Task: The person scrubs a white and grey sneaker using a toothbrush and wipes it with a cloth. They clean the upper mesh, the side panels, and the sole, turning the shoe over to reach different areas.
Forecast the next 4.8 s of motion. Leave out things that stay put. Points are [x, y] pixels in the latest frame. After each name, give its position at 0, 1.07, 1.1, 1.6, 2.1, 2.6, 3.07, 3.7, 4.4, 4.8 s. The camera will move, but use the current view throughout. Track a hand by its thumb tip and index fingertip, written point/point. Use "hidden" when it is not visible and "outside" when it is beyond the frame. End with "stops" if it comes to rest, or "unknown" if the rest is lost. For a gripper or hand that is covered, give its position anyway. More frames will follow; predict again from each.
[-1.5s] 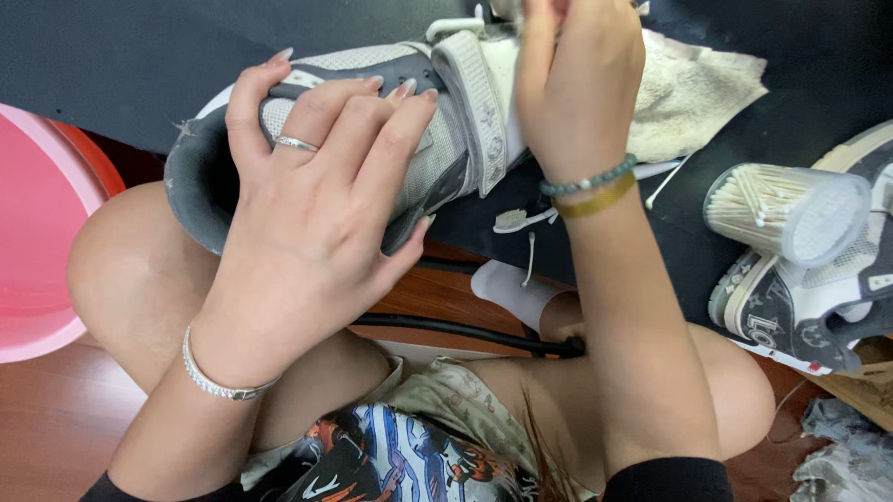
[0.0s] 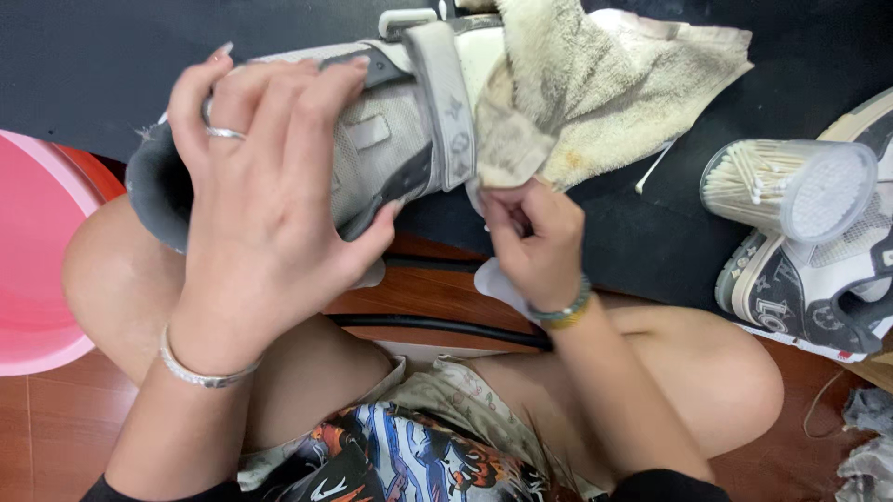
white and grey sneaker: [366, 125] [371, 138] [368, 136] [439, 197] [424, 189] [398, 175] [431, 158] [437, 178] stops
cream cleaning cloth: [607, 91] [640, 102] [645, 99] [628, 110] [650, 105] stops
white and teal toothbrush: [554, 205] [554, 205] [554, 205] [554, 205] [554, 205] [554, 205] [554, 205] [574, 214] [795, 133] [798, 78]
white cotton swab: hidden hidden hidden hidden hidden hidden hidden hidden [735, 129] [656, 59]
left hand: [389, 206]/[351, 75] [312, 150]/[144, 53] [312, 156]/[148, 61] [338, 183]/[205, 86] [310, 180]/[246, 110] [353, 107]/[342, 63] [395, 95]/[410, 40] [397, 111]/[415, 77] [421, 84]/[432, 60] [414, 96]/[431, 55]
right hand: [494, 193]/[502, 195] [707, 152]/[745, 134] [708, 151]/[748, 132] [597, 156]/[634, 119] [519, 206]/[569, 131] [491, 238]/[559, 153] [586, 186]/[632, 169] [581, 232]/[587, 199] [741, 126]/[756, 119] [795, 131]/[798, 101]

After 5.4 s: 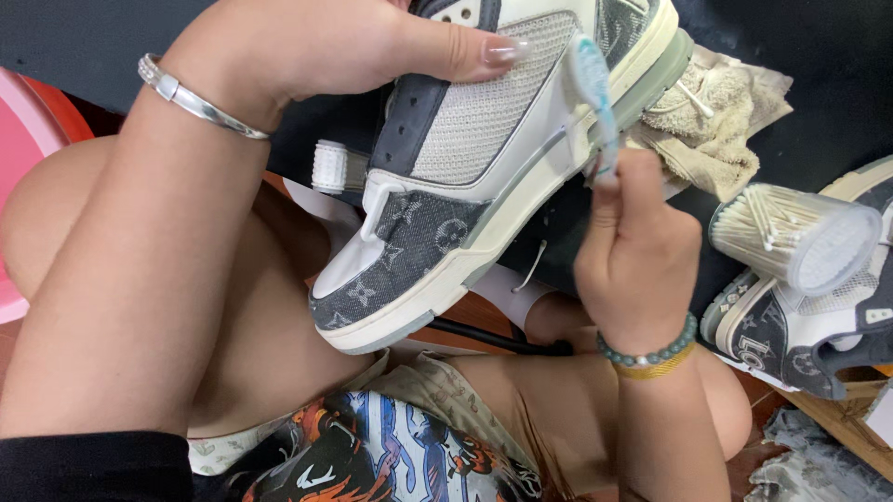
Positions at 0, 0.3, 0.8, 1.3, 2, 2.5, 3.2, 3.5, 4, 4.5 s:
white and grey sneaker: [488, 160] [485, 158] [494, 151] [498, 145] [488, 137] [484, 148] [518, 146] [509, 142] [503, 145] [488, 160]
cream cleaning cloth: [712, 119] [712, 119] [712, 119] [712, 119] [712, 119] [712, 119] [712, 119] [722, 96] [782, 96] [653, 36]
white and teal toothbrush: [606, 125] [613, 96] [608, 126] [663, 135] [524, 244] [554, 225] [862, 105] [748, 282] stops
left hand: [499, 60]/[498, 53] [501, 55]/[496, 47] [497, 42]/[488, 40] [502, 44]/[497, 29] [493, 31]/[488, 27] [492, 41]/[497, 37] [511, 76]/[529, 37] [504, 78]/[508, 47] [516, 77]/[508, 52] [522, 70]/[508, 41]
right hand: [600, 180]/[597, 181] [610, 168]/[605, 174] [590, 202]/[597, 202] [632, 192]/[638, 198] [561, 267]/[560, 267] [565, 280]/[561, 278] [703, 168]/[753, 114] [680, 132]/[709, 125] [813, 152]/[830, 141] [630, 104]/[681, 43]

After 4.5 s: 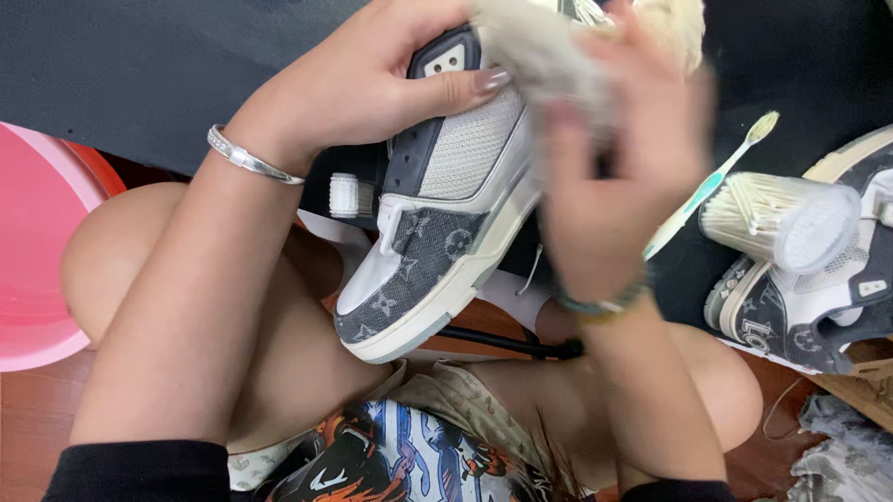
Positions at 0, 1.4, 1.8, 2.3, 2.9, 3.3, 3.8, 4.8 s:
white and grey sneaker: [467, 174] [476, 176] [459, 190] [460, 142] [474, 143] [482, 143] [451, 155] [470, 139]
cream cleaning cloth: [579, 63] [651, 137] [657, 128] stops
white and teal toothbrush: [709, 185] [709, 185] [709, 185] [709, 185] [709, 185] [709, 185] [697, 191] outside
left hand: [487, 94]/[475, 69] [441, 87]/[429, 99] [371, 139]/[379, 120] [165, 101]/[313, 111] [337, 252]/[249, 45] [405, 179]/[342, 36] [398, 235]/[253, 85] [414, 229]/[324, 88]
right hand: [586, 115]/[622, 59] [702, 200]/[730, 157] [552, 439]/[618, 205] [504, 267]/[637, 185] [523, 250]/[643, 147] [669, 229]/[770, 196] [626, 213]/[670, 191] outside

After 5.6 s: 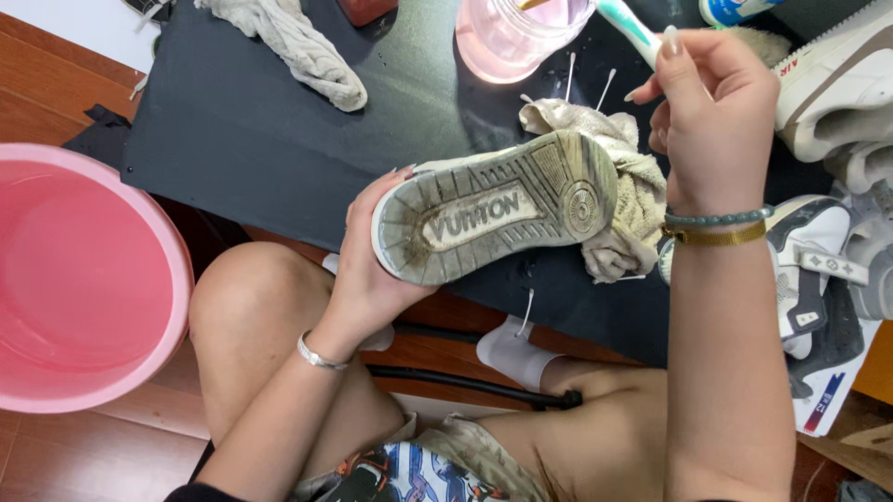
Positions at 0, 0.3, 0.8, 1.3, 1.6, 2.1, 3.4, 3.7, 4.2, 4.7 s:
white and grey sneaker: [495, 209] [497, 213] [493, 210] [493, 209] [494, 204] [496, 201] [489, 200] [484, 199] [479, 194] [489, 199]
white and teal toothbrush: [628, 25] [630, 63] [601, 195] [517, 264] [524, 241] [582, 231] [635, 102] [638, 70] [642, 30] [650, 90]
right hand: [676, 38]/[662, 49] [679, 83]/[655, 95] [666, 246]/[649, 238] [532, 321]/[544, 299] [536, 295]/[530, 299] [580, 281]/[574, 283] [652, 148]/[654, 142] [608, 32]/[628, 44] [646, 18]/[636, 47] [691, 88]/[672, 115]

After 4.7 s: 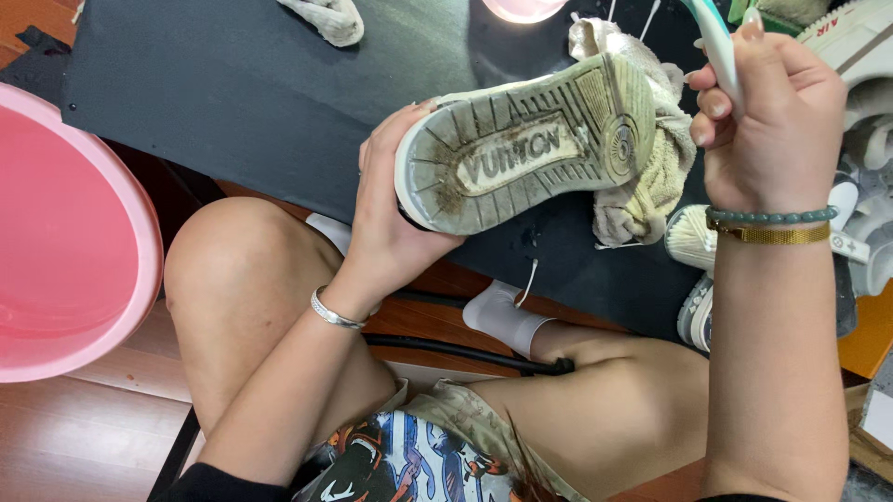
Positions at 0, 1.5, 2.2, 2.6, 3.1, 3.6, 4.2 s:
white and grey sneaker: [527, 146] [534, 156] [535, 168] [535, 175] [536, 174] [541, 184] [549, 182]
cream cleaning cloth: [659, 146] [659, 146] [659, 146] [659, 146] [659, 146] [656, 39] [541, 51]
white and teal toothbrush: [712, 35] [549, 222] [606, 216] [612, 215] [791, 164] outside outside
left hand: [480, 217]/[430, 110] [486, 228]/[437, 137] [486, 243]/[432, 145] [484, 252]/[438, 146] [487, 252]/[435, 153] [490, 263]/[434, 169] [493, 263]/[440, 162]
right hand: [753, 37]/[726, 67] [558, 278]/[551, 310] [592, 266]/[595, 273] [608, 261]/[603, 280] [700, 206]/[699, 210] [678, 59]/[720, 56] [576, 49]/[580, 22]

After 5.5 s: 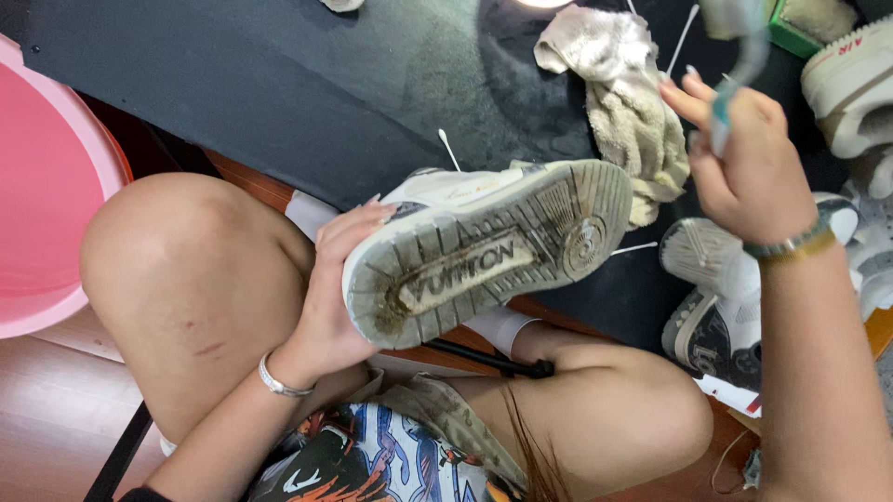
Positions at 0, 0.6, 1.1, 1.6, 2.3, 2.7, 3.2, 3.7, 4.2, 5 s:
white and grey sneaker: [486, 251] [449, 257] [188, 197] [246, 215] [273, 199] [309, 202] [453, 242] [481, 231] [478, 233] [475, 225]
white and teal toothbrush: [733, 84] [701, 353] [498, 175] [574, 266] [593, 98] [734, 96] [714, 251] [592, 255] [573, 246] [530, 245]
white cotton swab: [502, 300] [502, 300] [502, 300] [502, 300] [563, 137] [691, 96] [666, 108] hidden hidden hidden
white cotton swab: [449, 149] [449, 149] [449, 149] [449, 149] [565, 151] [694, 107] [663, 110] hidden hidden hidden
left hand: [432, 312]/[381, 226] [382, 348]/[323, 265] [199, 344]/[62, 296] [240, 349]/[145, 288] [259, 346]/[209, 293] [276, 351]/[249, 280] [398, 328]/[324, 224] [423, 293]/[373, 204] [418, 293]/[378, 196] [416, 280]/[372, 195]
right hand: [697, 146]/[695, 107] [587, 327]/[610, 328] [462, 220]/[479, 188] [503, 289]/[537, 290] [557, 146]/[583, 142] [677, 117]/[709, 107] [651, 280]/[627, 282] [572, 311]/[564, 319] [548, 295]/[546, 311] [527, 299]/[530, 311]

